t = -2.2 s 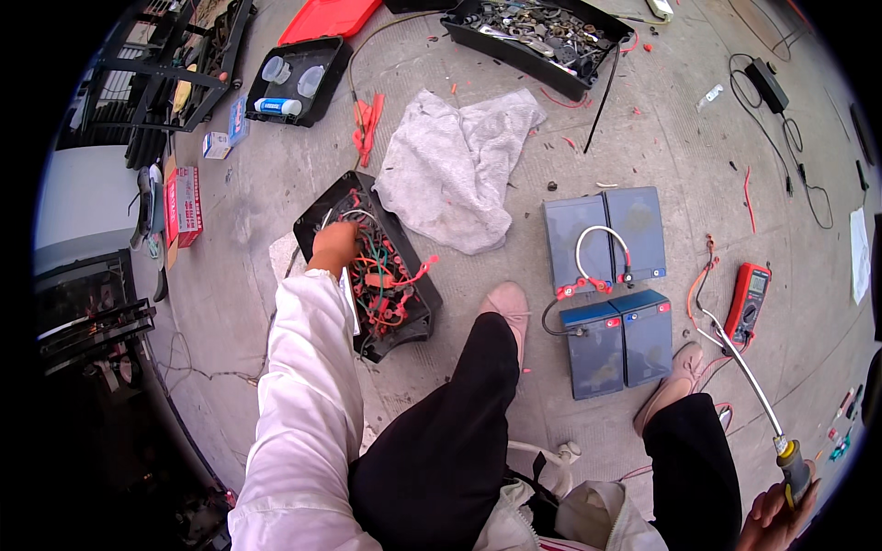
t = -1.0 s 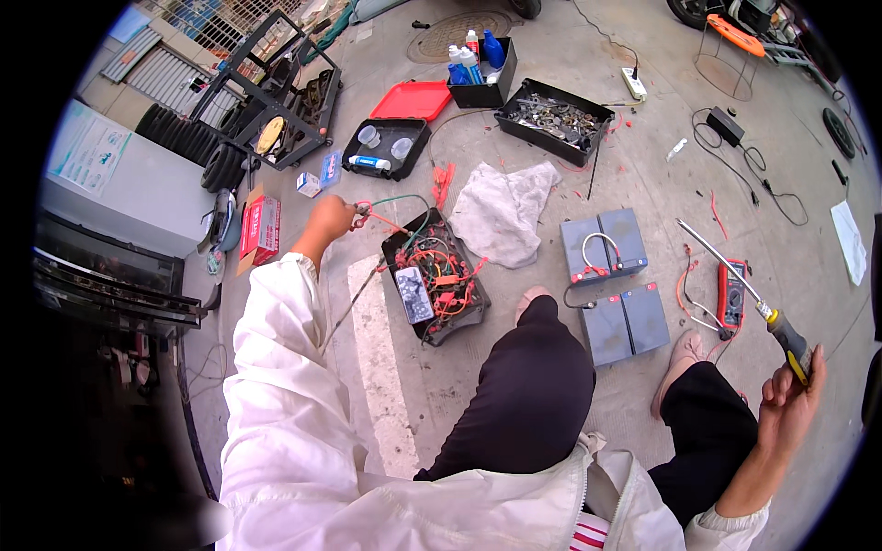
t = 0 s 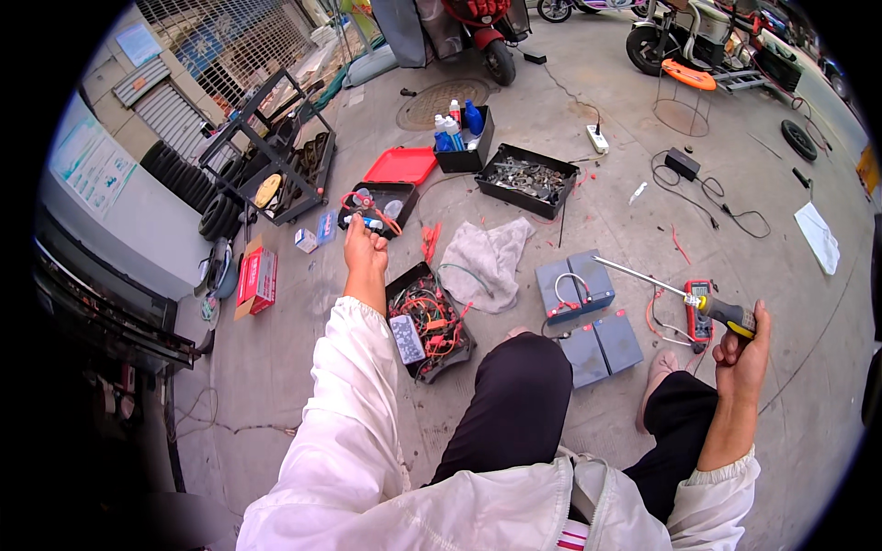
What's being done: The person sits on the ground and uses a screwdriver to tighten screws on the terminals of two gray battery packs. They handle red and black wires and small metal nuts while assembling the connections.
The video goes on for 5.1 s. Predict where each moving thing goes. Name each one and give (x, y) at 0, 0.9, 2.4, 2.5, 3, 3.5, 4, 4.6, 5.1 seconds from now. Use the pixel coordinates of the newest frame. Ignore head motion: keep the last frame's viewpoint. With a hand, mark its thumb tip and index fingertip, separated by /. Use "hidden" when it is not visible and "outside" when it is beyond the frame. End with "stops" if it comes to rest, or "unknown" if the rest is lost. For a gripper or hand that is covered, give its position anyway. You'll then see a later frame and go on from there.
yellow and gray screwdriver: (696, 302) (678, 331) (694, 325) (697, 349) (680, 365) (664, 335) (677, 330) (690, 327) (682, 354)
short red jumper wire with ring terminals: (358, 201) (672, 281) (651, 296) (662, 299) (649, 306) (639, 290) (641, 294) (659, 312) (659, 310)
left hand: (353, 213)/(359, 214) (645, 289)/(631, 302) (633, 259)/(634, 278) (648, 260)/(649, 283) (642, 280)/(659, 309) (629, 272)/(660, 283) (637, 286)/(654, 294) (656, 317)/(665, 296) (650, 321)/(664, 300)
right hand: (765, 302)/(746, 323) (656, 318)/(685, 278) (678, 305)/(671, 298) (692, 304)/(680, 295) (684, 306)/(679, 301) (646, 320)/(650, 305) (660, 313)/(671, 305) (676, 308)/(683, 300) (671, 308)/(676, 314)

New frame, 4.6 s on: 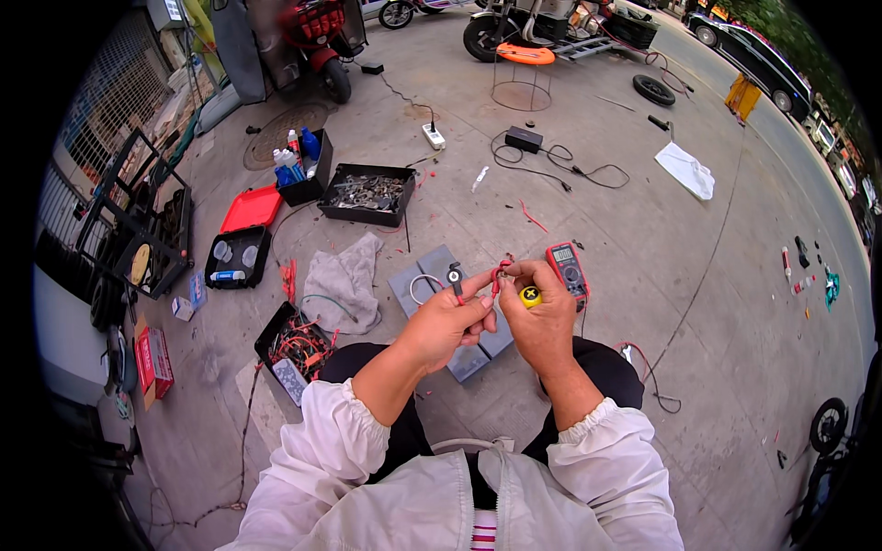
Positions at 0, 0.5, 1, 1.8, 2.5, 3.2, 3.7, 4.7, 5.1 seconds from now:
yellow and gray screwdriver: (531, 298) (530, 326) (534, 328) (530, 329) (563, 278) (566, 278) (555, 277) (538, 290) (538, 294)
short red jumper wire with ring terminals: (493, 292) (493, 291) (497, 290) (495, 292) (457, 278) (454, 276) (447, 273) (427, 270) (428, 270)
left hand: (490, 298)/(500, 275) (487, 304)/(499, 278) (491, 302)/(500, 283) (490, 306)/(495, 296) (458, 279)/(461, 283) (454, 276)/(454, 284) (450, 272)/(451, 276) (431, 270)/(430, 270) (434, 272)/(433, 273)
right hand: (509, 283)/(514, 274) (503, 285)/(511, 289) (504, 292)/(506, 290) (501, 294)/(503, 289) (634, 262)/(638, 254) (643, 266)/(649, 257) (625, 267)/(633, 257) (583, 287)/(593, 293) (580, 302)/(592, 286)

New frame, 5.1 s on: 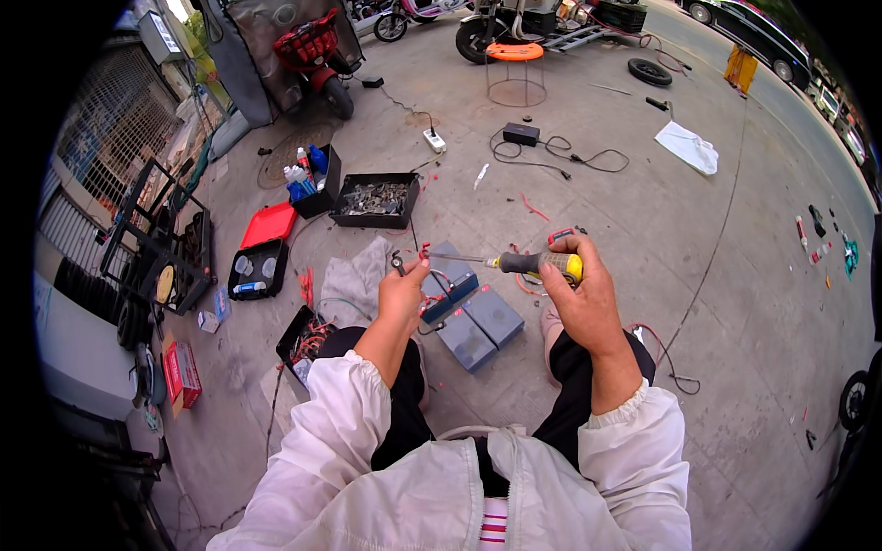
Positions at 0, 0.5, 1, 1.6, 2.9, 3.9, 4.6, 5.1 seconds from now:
yellow and gray screwdriver: (504, 262) (490, 295) (469, 279) (461, 275) (469, 277) (451, 277) stops
short red jumper wire with ring terminals: (420, 258) (458, 313) (482, 313) stops
left hand: (425, 259)/(426, 261) (462, 314)/(463, 313) (484, 314)/(488, 313) (483, 307)/(488, 307) (484, 309)/(489, 312) (475, 319)/(480, 328) stops
right hand: (545, 266)/(559, 251) (509, 288)/(526, 273) (478, 272)/(490, 259) (471, 272)/(476, 258) (474, 265)/(493, 261) (461, 279)/(461, 262) (460, 267)/(470, 254) (457, 265)/(468, 254)

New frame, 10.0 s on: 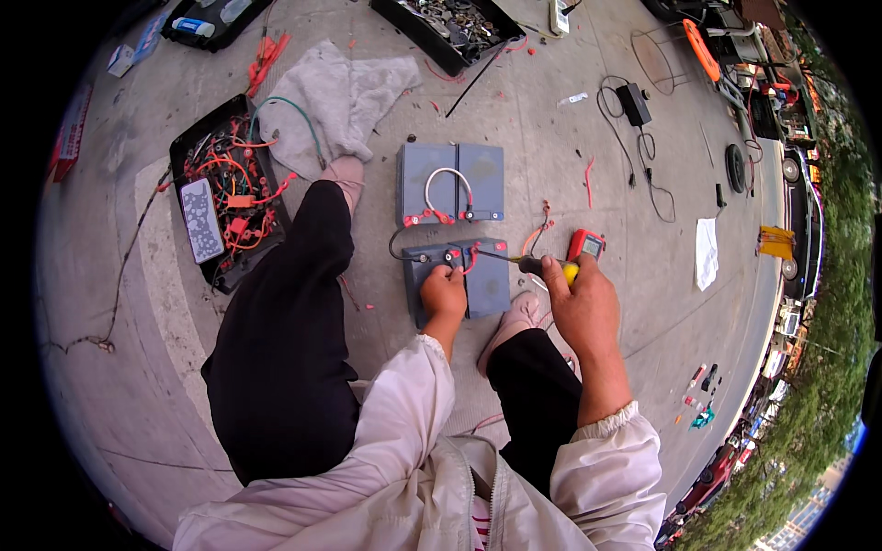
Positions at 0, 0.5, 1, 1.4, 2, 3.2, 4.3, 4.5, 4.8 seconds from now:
right hand: (550, 267)/(577, 273) (538, 269)/(566, 277) (548, 269)/(576, 278) (549, 269)/(577, 275) (541, 265)/(572, 282) (532, 268)/(560, 272) (544, 271)/(573, 270) stops

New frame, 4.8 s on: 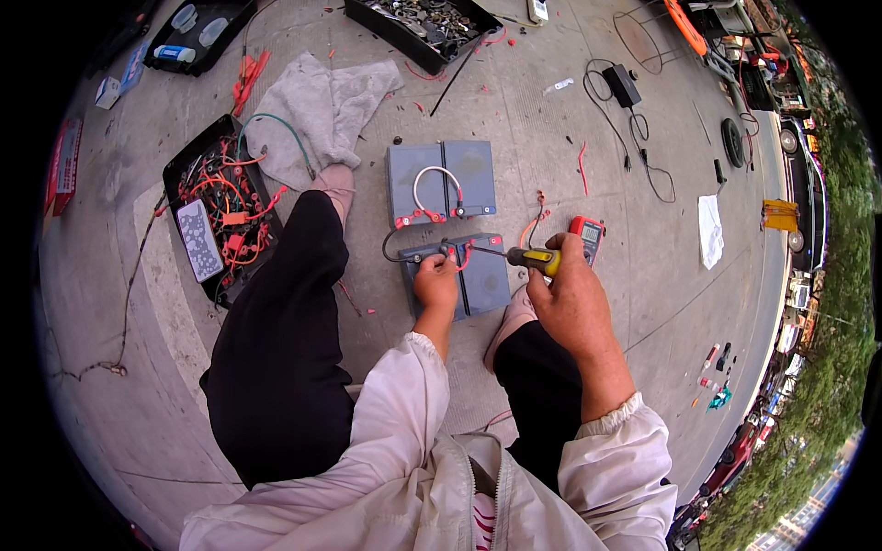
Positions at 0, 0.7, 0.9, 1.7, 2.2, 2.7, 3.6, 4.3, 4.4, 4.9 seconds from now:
yellow and gray screwdriver: (515, 256) (515, 258) (509, 256) (505, 254) (506, 257) (509, 259) (506, 252) (507, 254) (511, 254) (536, 307)
right hand: (535, 269)/(558, 250) (536, 265)/(564, 260) (522, 261)/(552, 260) (511, 257)/(543, 255) (518, 266)/(539, 255) (529, 279)/(536, 255) (512, 257)/(547, 254) (518, 256)/(544, 252) (526, 257)/(550, 251) (566, 311)/(588, 305)

